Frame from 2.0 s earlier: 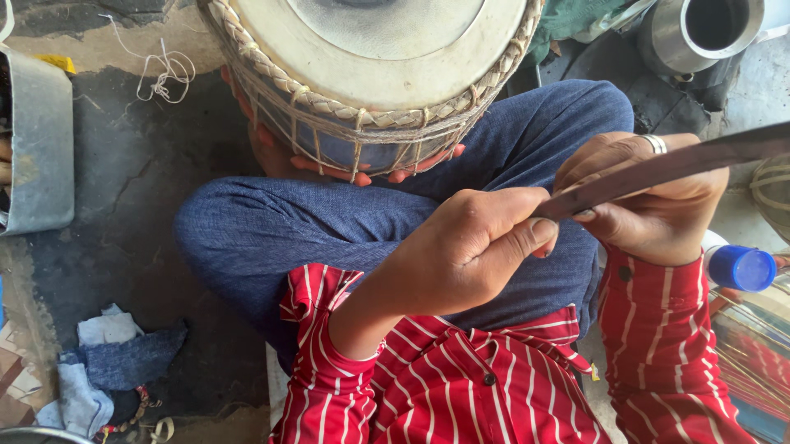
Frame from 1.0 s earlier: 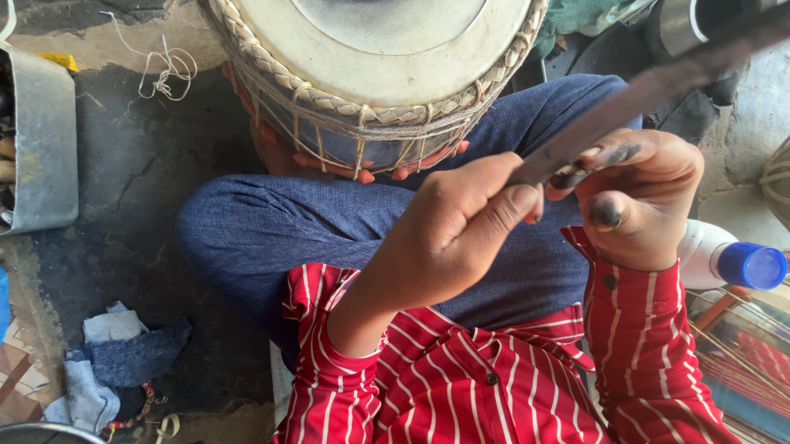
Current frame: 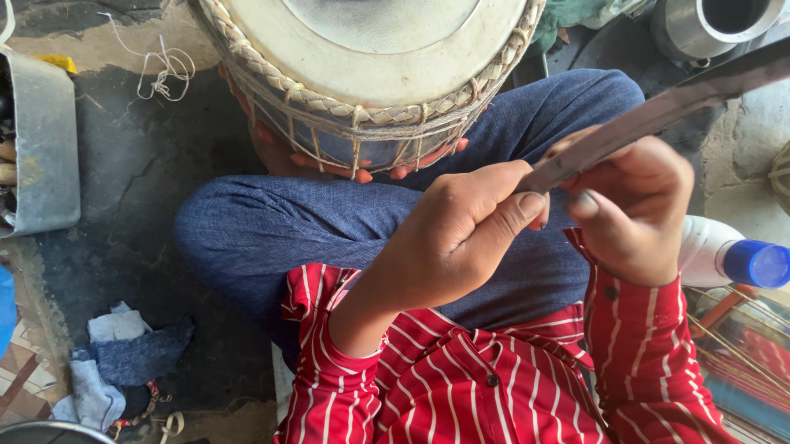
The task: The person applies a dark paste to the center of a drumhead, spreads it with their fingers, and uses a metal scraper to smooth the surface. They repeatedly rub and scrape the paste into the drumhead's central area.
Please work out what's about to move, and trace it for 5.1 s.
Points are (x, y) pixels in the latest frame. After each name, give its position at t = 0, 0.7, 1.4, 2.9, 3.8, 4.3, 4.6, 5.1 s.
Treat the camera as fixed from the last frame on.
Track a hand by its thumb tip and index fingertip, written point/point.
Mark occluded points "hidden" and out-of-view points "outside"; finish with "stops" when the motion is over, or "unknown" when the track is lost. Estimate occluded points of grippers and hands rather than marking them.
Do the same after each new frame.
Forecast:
long flat metal scraper: (654, 115) (657, 77) (574, 53) (428, 21) (668, 110) (787, 164) hidden hidden
left hand: (539, 196)/(526, 224) (548, 187)/(529, 204) (503, 151)/(501, 173) (410, 124)/(417, 146) (561, 203)/(548, 212) (578, 208)/(566, 188) (526, 181)/(525, 163) (439, 120)/(469, 76)
right hand: (575, 200)/(577, 164) (670, 80)/(653, 97) (763, 50)/(751, 44) unknown

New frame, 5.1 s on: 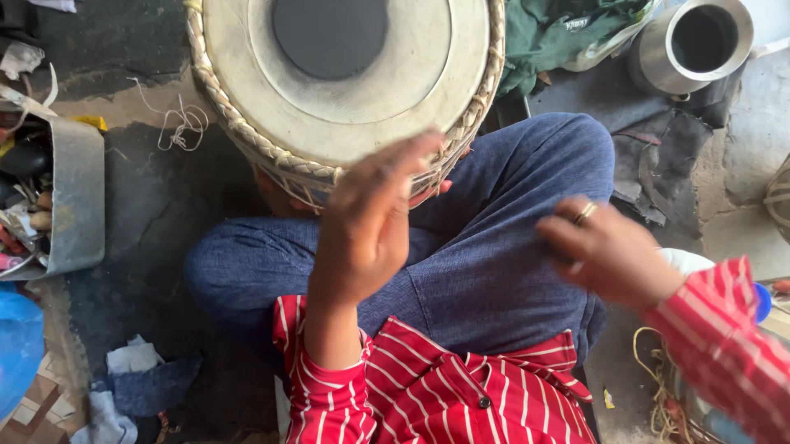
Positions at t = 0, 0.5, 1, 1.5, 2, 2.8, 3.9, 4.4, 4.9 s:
tabla drum with black center and braided rim: (346, 72) (346, 72) (361, 72) (336, 88) (337, 85) (340, 84) (344, 88) (338, 71) (349, 84)
left hand: (407, 174)/(429, 138) (247, 135)/(241, 116) (243, 75)/(175, 41) (269, 195)/(205, 162) (282, 203)/(216, 174) (284, 197)/(217, 170) (289, 187)/(220, 162) (292, 179)/(219, 153) (295, 172)/(222, 145)
right hand: (552, 265)/(537, 230) (528, 259)/(531, 222) (523, 232)/(561, 168) (343, 280)/(339, 171) (299, 242)/(326, 128) (307, 199)/(356, 81) (317, 212)/(351, 93) (327, 223)/(323, 97) (357, 141)/(338, 49)

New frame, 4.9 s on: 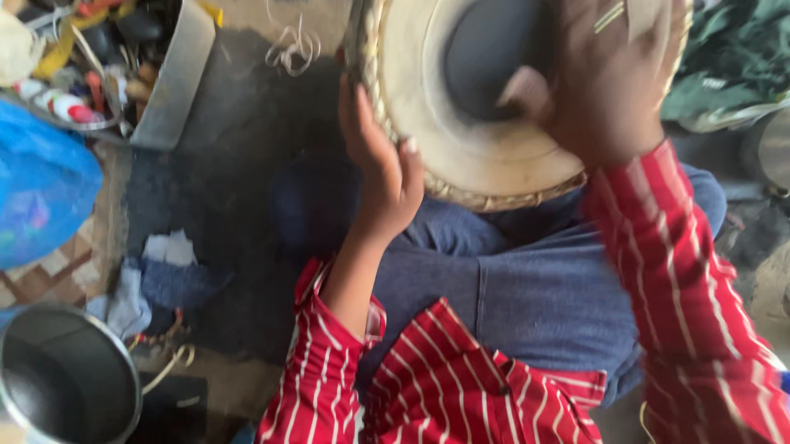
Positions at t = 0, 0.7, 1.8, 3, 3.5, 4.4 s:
tabla drum with black center and braided rim: (512, 72) (512, 82) (514, 71) (521, 93) (517, 91) (519, 85)
left hand: (407, 136)/(355, 86) (403, 135)/(354, 85) (400, 144)/(346, 95) (578, 157)/(540, 57) (598, 139)/(561, 50) (608, 182)/(563, 91)
right hand: (473, 127)/(500, 33) (475, 127)/(498, 19) (532, 158)/(537, 102) (640, 121)/(681, 48) stops

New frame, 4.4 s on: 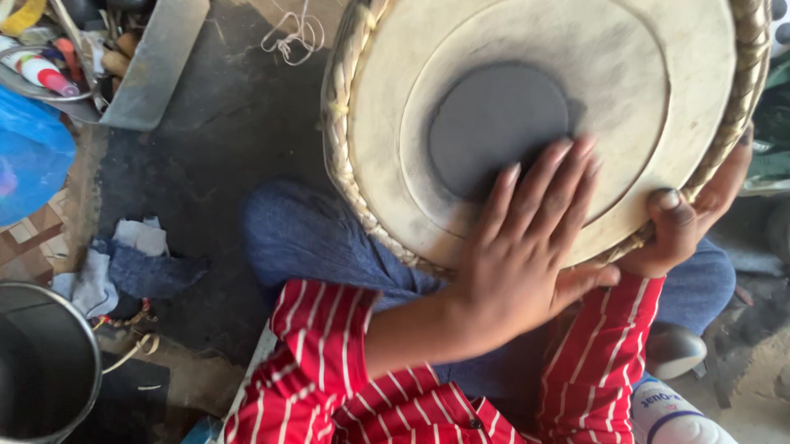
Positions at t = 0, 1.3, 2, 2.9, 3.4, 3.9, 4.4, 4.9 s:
left hand: (618, 268)/(587, 152) (561, 188)/(521, 68) (562, 182)/(546, 73) (553, 227)/(528, 116) (518, 331)/(517, 236) (536, 318)/(527, 202) (563, 220)/(525, 82) (563, 207)/(522, 79)
right hand: (669, 199)/(739, 111) (657, 195)/(723, 105) (664, 199)/(730, 114) (660, 200)/(731, 115) (671, 200)/(744, 115) (672, 202)/(745, 117) (672, 200)/(741, 115) (667, 195)/(738, 105)

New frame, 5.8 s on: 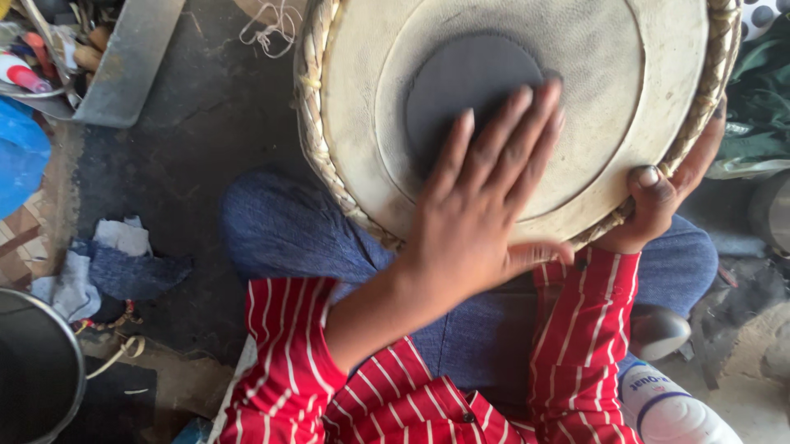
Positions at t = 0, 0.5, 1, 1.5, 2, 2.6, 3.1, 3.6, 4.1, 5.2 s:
tabla drum with black center and braided rim: (512, 109) (507, 109) (512, 111) (517, 108) (525, 110) (528, 97) (517, 109) (519, 99) stops
left hand: (587, 255)/(552, 104) (590, 263)/(542, 110) (549, 256)/(514, 124) (486, 256)/(462, 168) (498, 236)/(454, 138) (551, 248)/(516, 136) (540, 176)/(488, 66) (558, 132)/(499, 22) (601, 186)/(573, 43) (553, 194)/(486, 71)
right hand: (642, 172)/(710, 83) (645, 174)/(710, 84) (652, 176)/(717, 86) (654, 175)/(721, 87) (659, 174)/(728, 85) (659, 166)/(729, 79) (649, 171)/(719, 83) (652, 159)/(721, 73) (652, 163)/(720, 76) (650, 158)/(710, 68)

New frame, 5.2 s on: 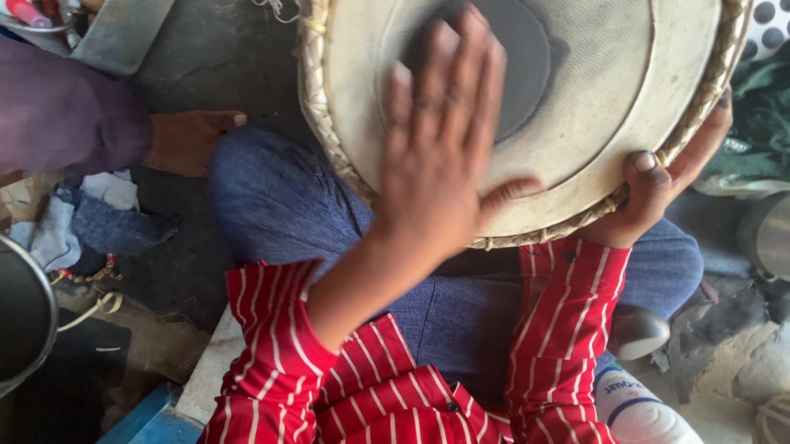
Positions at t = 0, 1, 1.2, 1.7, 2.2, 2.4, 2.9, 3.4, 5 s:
tabla drum with black center and braided rim: (518, 89) (523, 79) (519, 78) (523, 77) (520, 83) (513, 76) (514, 78) (520, 84) (485, 76)
left hand: (546, 183)/(493, 54) (599, 177)/(559, 33) (571, 130)/(496, 0) (605, 183)/(575, 42) (601, 161)/(557, 9) (572, 189)/(524, 43) (566, 203)/(521, 46) outside outside
right hand: (644, 158)/(712, 77) (641, 152)/(712, 65) (642, 149)/(716, 62) (640, 152)/(708, 63) (646, 156)/(710, 70) (646, 156)/(697, 76) (643, 164)/(704, 79) (661, 156)/(701, 90) unknown

